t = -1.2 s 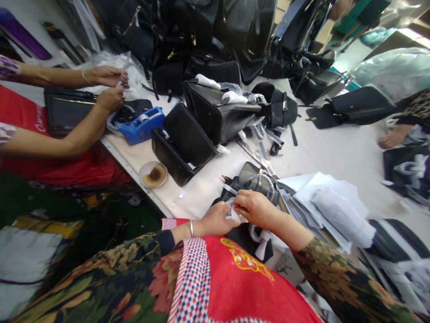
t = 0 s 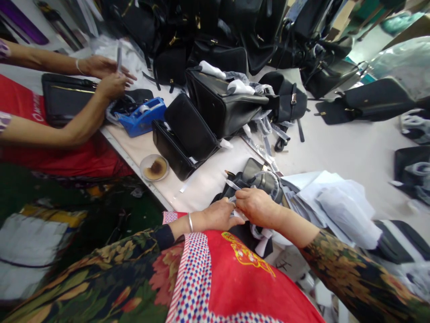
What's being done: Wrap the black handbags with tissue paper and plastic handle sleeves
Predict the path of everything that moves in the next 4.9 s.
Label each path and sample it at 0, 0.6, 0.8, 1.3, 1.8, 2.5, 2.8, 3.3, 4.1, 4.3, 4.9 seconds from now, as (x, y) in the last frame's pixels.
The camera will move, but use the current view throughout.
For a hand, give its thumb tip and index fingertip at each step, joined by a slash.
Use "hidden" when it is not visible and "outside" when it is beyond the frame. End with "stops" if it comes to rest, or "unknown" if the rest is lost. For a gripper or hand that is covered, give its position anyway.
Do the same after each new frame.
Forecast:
left hand: (244, 224)/(236, 214) (243, 224)/(237, 218) (243, 227)/(238, 217) (242, 227)/(234, 215) (237, 223)/(235, 205) (245, 226)/(238, 220) (242, 225)/(238, 221) (241, 227)/(238, 220) (241, 219)/(236, 219) (244, 217)/(236, 217) (242, 215)/(237, 214)
right hand: (238, 214)/(242, 212) (240, 212)/(245, 214) (240, 210)/(245, 214) (237, 214)/(238, 214) (239, 209)/(239, 209) (238, 214)/(241, 215) (238, 211)/(242, 215) (240, 220)/(239, 217) (241, 221)/(236, 214) (241, 221)/(237, 213) (250, 229)/(246, 225)

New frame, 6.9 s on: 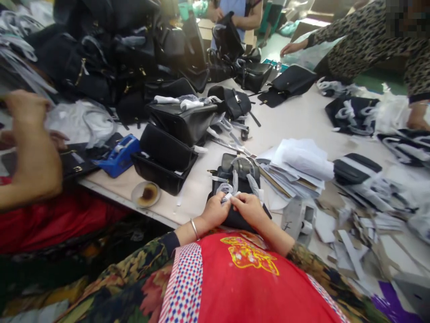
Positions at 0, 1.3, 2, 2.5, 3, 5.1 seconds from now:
black leather backpack: (239, 193) (239, 193) (239, 193) (239, 193) (238, 192) (227, 189)
left hand: (231, 200)/(229, 202) (228, 204)/(228, 203) (228, 199)/(228, 200) (226, 193)/(225, 195) (227, 205)/(219, 191) (240, 214)/(244, 205)
right hand: (233, 198)/(235, 208) (228, 200)/(235, 207) (228, 199)/(232, 203) (228, 196)/(230, 202) (230, 199)/(226, 195) unknown

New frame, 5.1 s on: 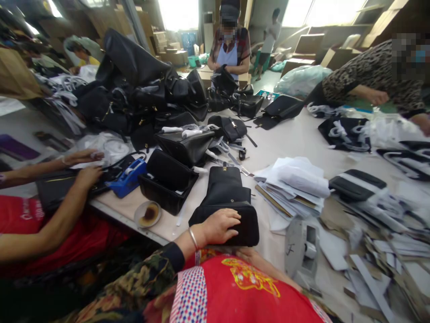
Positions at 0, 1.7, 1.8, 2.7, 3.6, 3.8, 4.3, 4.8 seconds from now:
black leather backpack: (226, 208) (228, 211) (228, 211) (230, 205) (233, 212) (235, 213) (234, 212) (232, 206)
left hand: (236, 233)/(240, 223) (213, 199)/(207, 201) (215, 196)/(213, 202) unknown

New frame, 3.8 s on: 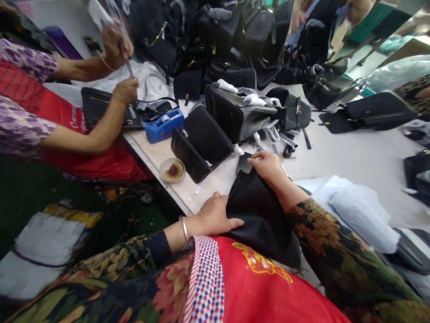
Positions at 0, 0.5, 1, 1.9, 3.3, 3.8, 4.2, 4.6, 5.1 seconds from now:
black leather backpack: (263, 214) (260, 211) (256, 202) (249, 204) (242, 203) (242, 202) (242, 197) (236, 196) (235, 192)
left hand: (243, 222)/(231, 201) (242, 204)/(240, 206) (237, 199)/(236, 202) unknown
right hand: (247, 160)/(250, 159) (250, 157)/(252, 155) (281, 224)/(282, 230) (273, 227)/(273, 229) (270, 201)/(275, 193) (245, 210)/(251, 188) (245, 208)/(251, 188) (253, 202)/(253, 186) (399, 319)/(401, 306)

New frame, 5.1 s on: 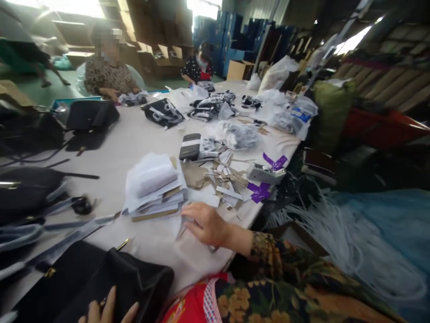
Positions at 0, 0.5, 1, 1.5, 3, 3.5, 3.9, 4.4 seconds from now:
black leather backpack: (111, 314) (106, 316) outside (111, 309) stops
right hand: (188, 225)/(182, 218) (248, 183)/(246, 180) (164, 181)/(160, 174) (152, 190)/(144, 178) (131, 208)/(131, 211) (132, 206)/(133, 210) stops

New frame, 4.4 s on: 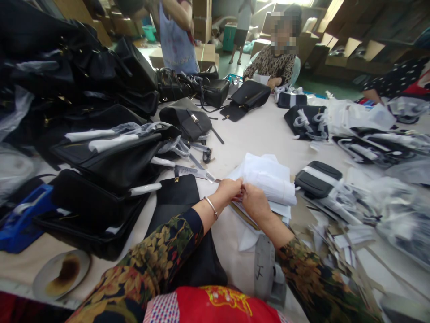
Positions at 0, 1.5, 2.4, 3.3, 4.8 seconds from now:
folded white tissue paper bundle: (271, 188) (266, 177) (261, 178) (269, 179) (269, 179)
left hand: (244, 180)/(243, 187) (239, 186)/(240, 187) (245, 190)/(245, 188) stops
right hand: (244, 190)/(240, 191) (267, 191)/(273, 174) (257, 193)/(261, 173) (248, 187)/(245, 186) (250, 186)/(245, 190)

